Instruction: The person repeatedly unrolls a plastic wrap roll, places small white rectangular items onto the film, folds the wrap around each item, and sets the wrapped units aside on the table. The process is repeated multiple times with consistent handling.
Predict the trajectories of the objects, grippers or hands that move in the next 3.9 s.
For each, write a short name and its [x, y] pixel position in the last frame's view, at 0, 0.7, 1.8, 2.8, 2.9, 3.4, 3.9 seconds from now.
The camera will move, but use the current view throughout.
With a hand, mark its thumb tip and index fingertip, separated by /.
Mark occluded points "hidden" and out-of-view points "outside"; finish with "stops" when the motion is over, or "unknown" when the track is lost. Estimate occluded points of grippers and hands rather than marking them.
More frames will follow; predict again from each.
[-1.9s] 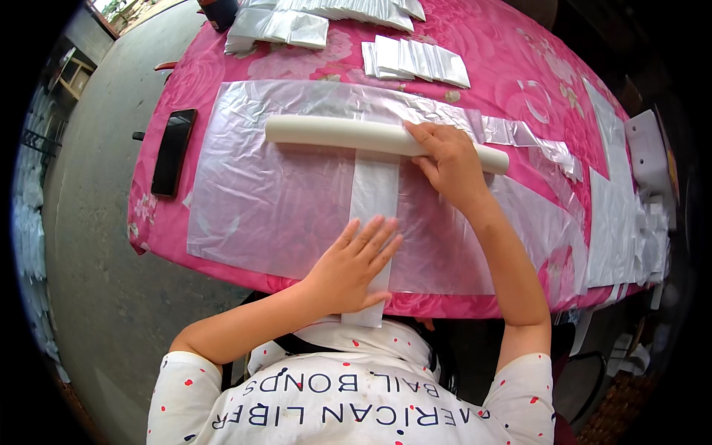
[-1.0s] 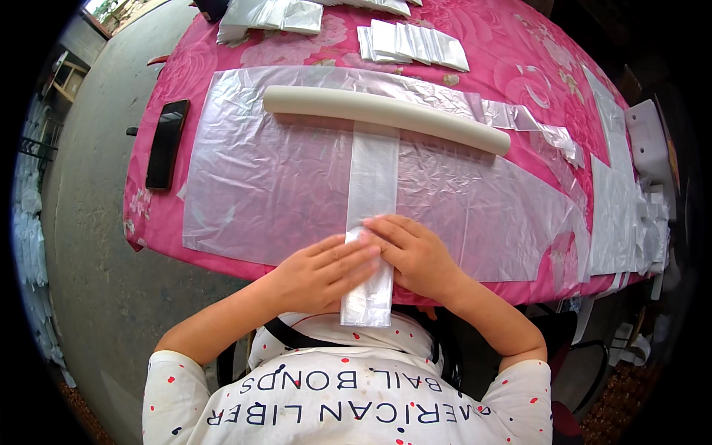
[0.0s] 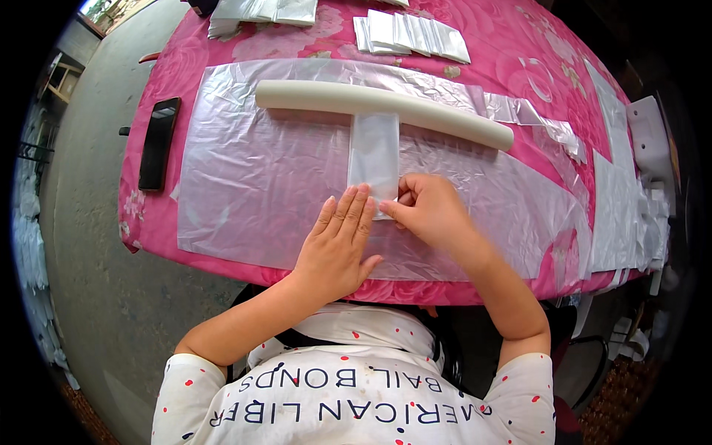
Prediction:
folded white plastic bag: [375, 165] [372, 169] [371, 188] [384, 192] [384, 192] [359, 187] [262, 272]
left hand: [376, 258]/[370, 200] [355, 220]/[358, 211] [354, 204]/[335, 159] [402, 235]/[377, 156] [401, 234]/[376, 155] [294, 294]/[300, 273] [278, 300]/[281, 297]
right hand: [387, 206]/[395, 203] [401, 195]/[386, 168] [388, 195]/[394, 211] [394, 219]/[410, 215] [402, 223]/[417, 218] [347, 196]/[354, 152] [253, 306]/[241, 265]

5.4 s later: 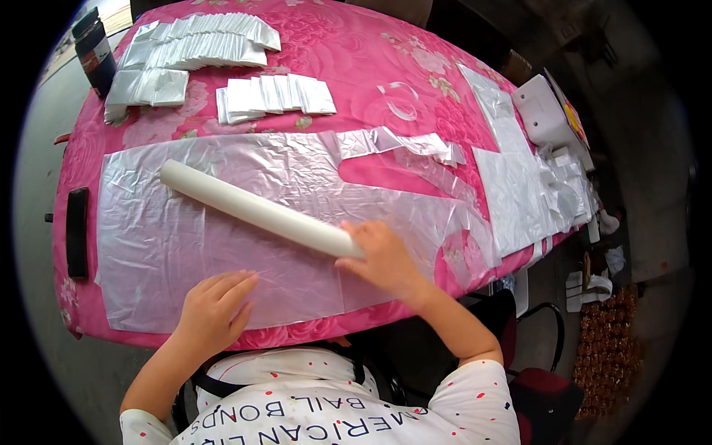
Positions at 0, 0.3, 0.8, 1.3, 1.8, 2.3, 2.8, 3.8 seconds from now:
white roller tube: [261, 211] [266, 255] [321, 241] [322, 239] [326, 241] [331, 239] [332, 253] [332, 259]
translucent plastic bag: [278, 239] [278, 239] [278, 239] [298, 226] [313, 232] [278, 218] [256, 225] [249, 221]
left hand: [249, 309]/[251, 276] [320, 315]/[304, 260] [353, 326]/[359, 275] [353, 324]/[357, 279] [352, 323]/[359, 282] [317, 290]/[322, 277] [146, 255]/[147, 238] [315, 250]/[312, 212]
right hand: [341, 265]/[344, 224] [354, 309]/[349, 263] [464, 235]/[474, 224] [478, 228]/[479, 218] [482, 227]/[489, 228] [318, 364]/[306, 339] [333, 350]/[351, 335] [324, 214]/[340, 230]

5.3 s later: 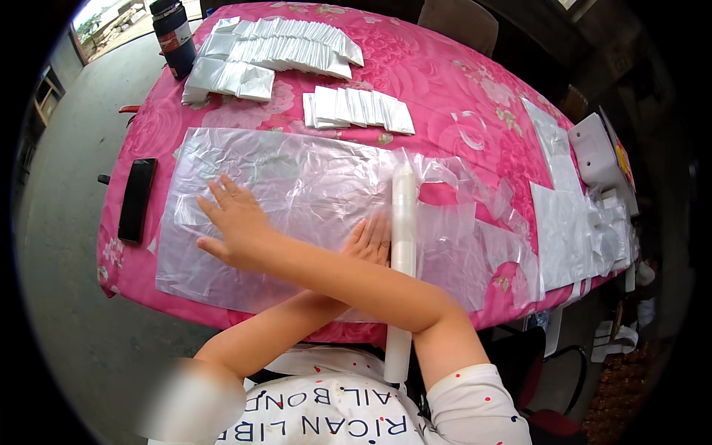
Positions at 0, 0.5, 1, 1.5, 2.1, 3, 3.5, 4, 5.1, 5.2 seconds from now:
white roller tube: [403, 267] [403, 267] [398, 274] [286, 256] [194, 232] [239, 228] [255, 214] [252, 276] [270, 355] [275, 353]
translucent plastic bag: [306, 211] [302, 220] [301, 223] [252, 231] [192, 210] [234, 207] [253, 200] [259, 254] [360, 215] [355, 219]
left hand: [385, 256]/[390, 222] [386, 258]/[385, 221] [376, 263]/[378, 218] [195, 257]/[189, 222] [208, 329]/[167, 292] [239, 368]/[256, 346] [241, 313]/[245, 283] [228, 355]/[256, 349] [211, 398]/[229, 385] [213, 396]/[229, 381]
right hand: [204, 241]/[205, 197] [458, 232]/[464, 210] [405, 320]/[398, 283] [246, 354]/[224, 322] [173, 253]/[161, 218] [209, 242]/[208, 198] [214, 254]/[231, 233] [318, 158]/[326, 152] [409, 144]/[406, 144] [404, 144]/[400, 144]

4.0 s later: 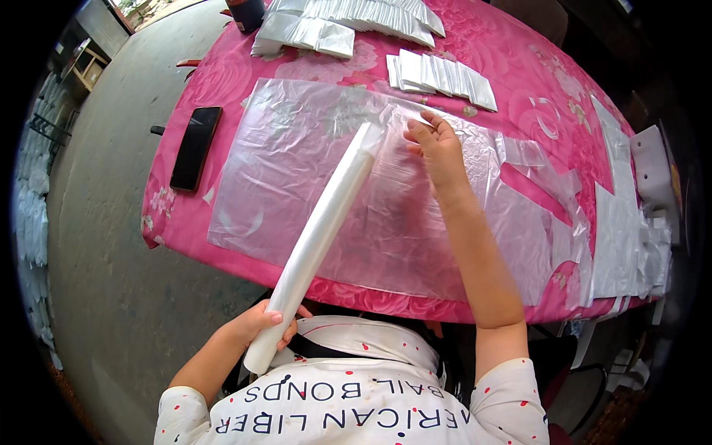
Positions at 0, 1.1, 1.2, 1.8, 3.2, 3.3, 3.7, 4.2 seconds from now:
white roller tube: [318, 236] [321, 321] [327, 320] [388, 223] [383, 225] [385, 182] [396, 133] [396, 133]
translucent plastic bag: [329, 214] [434, 188] [428, 191] [390, 176] [375, 197] [372, 211] [372, 222] [375, 221]
left hand: [280, 317]/[308, 314] [249, 361]/[270, 348] [252, 359]/[272, 344] [358, 305]/[387, 267] [359, 310]/[385, 288] [360, 309]/[386, 288] [349, 312]/[369, 294] [346, 284]/[364, 241]
right hand: [407, 121]/[411, 117] [491, 122]/[487, 122] [486, 122]/[482, 121] [420, 119]/[419, 120] [390, 242]/[378, 211] [392, 199]/[383, 167] [394, 217]/[371, 192] [391, 263]/[378, 245]

